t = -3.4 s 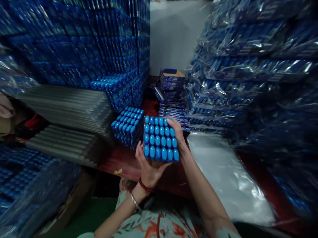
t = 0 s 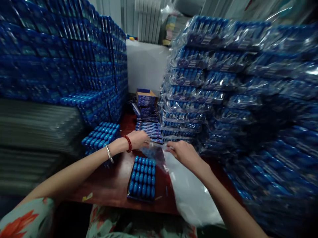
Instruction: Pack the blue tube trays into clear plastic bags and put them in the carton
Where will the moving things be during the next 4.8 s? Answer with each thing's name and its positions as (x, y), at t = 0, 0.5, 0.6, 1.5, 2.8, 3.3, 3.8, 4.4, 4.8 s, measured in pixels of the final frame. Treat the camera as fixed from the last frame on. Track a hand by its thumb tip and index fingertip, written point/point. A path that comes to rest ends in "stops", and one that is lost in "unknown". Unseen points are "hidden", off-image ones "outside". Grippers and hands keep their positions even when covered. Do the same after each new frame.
block of blue tubes: (143, 177) (143, 177) (143, 177) (143, 177) (143, 177) (143, 177) (143, 177) (144, 160) (142, 147)
blue cardboard display box: (141, 198) (141, 198) (141, 198) (141, 198) (141, 198) (141, 198) (141, 198) (142, 177) (142, 158)
clear plastic bag: (158, 153) (155, 122) (155, 127) (144, 152) (144, 160) (144, 164) (144, 186) (144, 166) (142, 144)
left hand: (147, 145)/(144, 146) (131, 123)/(130, 125) (128, 136)/(128, 137) (132, 171)/(131, 175) (132, 179)/(129, 167) (131, 188)/(128, 194) (121, 237)/(123, 234) (123, 172)/(127, 178) (138, 137)/(134, 134)
right hand: (167, 149)/(169, 148) (178, 133)/(180, 134) (174, 142)/(175, 141) (158, 172)/(156, 173) (160, 183)/(157, 181) (161, 191)/(156, 192) outside/(160, 235) (168, 181)/(161, 179) (167, 138)/(166, 139)

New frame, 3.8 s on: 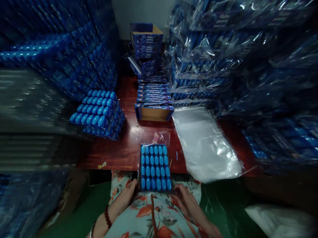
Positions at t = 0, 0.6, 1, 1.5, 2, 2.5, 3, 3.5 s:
block of blue tubes: (155, 167) (153, 141) (152, 122) (150, 116) (143, 120) (148, 122) (148, 115) (147, 121)
blue cardboard display box: (155, 174) (152, 159) (150, 140) (146, 135) (136, 140) (140, 142) (141, 135) (153, 130)
clear plastic bag: (155, 157) (154, 148) (153, 118) (154, 110) (143, 124) (147, 115) (148, 120) (152, 126)
left hand: (138, 192)/(139, 189) (128, 152)/(134, 156) (140, 108)/(134, 104) (129, 96)/(138, 97) (130, 100)/(141, 100) (129, 98)/(139, 102) (126, 95)/(138, 100) (147, 146)/(156, 145)
right hand: (176, 195)/(172, 190) (182, 155)/(174, 153) (185, 105)/(181, 107) (192, 86)/(193, 82) (135, 101)/(130, 98) outside/(217, 15) (155, 132)/(143, 120) (169, 123)/(163, 115)

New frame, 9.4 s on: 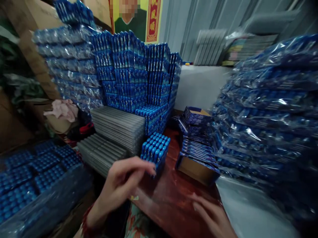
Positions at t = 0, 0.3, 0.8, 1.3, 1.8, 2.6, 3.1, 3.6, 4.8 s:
block of blue tubes: (156, 147) (156, 147) (156, 147) (156, 147) (156, 147) (157, 147) (184, 185) (188, 202) (192, 206)
blue cardboard display box: (197, 171) (197, 171) (197, 171) (198, 168) (195, 220) (182, 190) (182, 190) (191, 222) (194, 232)
clear plastic bag: (253, 212) (253, 212) (253, 212) (253, 212) (253, 212) (253, 212) (253, 212) (253, 212) (296, 236)
left hand: (137, 175)/(144, 166) (130, 144)/(128, 139) (156, 166)/(144, 153) (196, 175)/(198, 165) (170, 174)/(169, 165) (159, 162)/(141, 142) (185, 208)/(174, 184) (180, 213)/(182, 193) (241, 212)/(245, 217)
right hand: (189, 189)/(184, 186) (174, 137)/(170, 135) (179, 138)/(176, 136) (202, 177)/(199, 165) (203, 199)/(196, 199) (168, 136)/(166, 139) (187, 168)/(183, 167) (207, 198)/(204, 189) (274, 215)/(265, 217)

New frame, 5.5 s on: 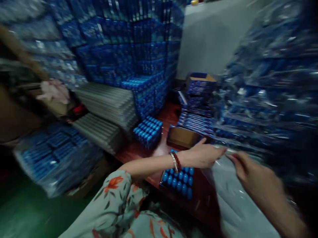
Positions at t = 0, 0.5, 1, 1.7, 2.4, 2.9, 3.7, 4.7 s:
clear plastic bag: (234, 182) (188, 156) (178, 125) (180, 150) (177, 148) (179, 154) (175, 158) (170, 177)
left hand: (216, 161)/(227, 152) (196, 147)/(192, 146) (160, 129)/(161, 130) (165, 159)/(167, 162) (163, 164)/(162, 167) (161, 164)/(159, 162) (151, 176)/(155, 177) (140, 213)/(144, 219)

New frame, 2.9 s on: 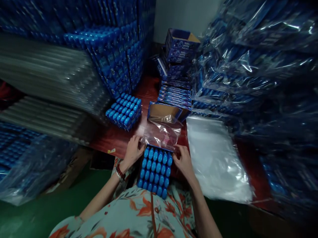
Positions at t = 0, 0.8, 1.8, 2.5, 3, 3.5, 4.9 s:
block of blue tubes: (156, 171) (156, 171) (156, 171) (159, 146) (169, 130) (164, 122) (158, 119)
blue cardboard display box: (155, 177) (155, 177) (155, 177) (159, 164) (171, 144) (160, 137) (150, 131)
clear plastic bag: (162, 133) (156, 141) (153, 155) (158, 143) (170, 123) (167, 118) (161, 115)
left hand: (144, 143)/(142, 141) (135, 158)/(139, 157) (129, 190)/(133, 192) (139, 156)/(144, 160) (153, 111)/(153, 108) (152, 103)/(158, 105) (147, 94)/(153, 101)
right hand: (175, 153)/(173, 147) (175, 173)/(167, 172) (173, 201)/(167, 198) (177, 161)/(175, 167) (209, 112)/(202, 117) (221, 97)/(223, 99) unknown

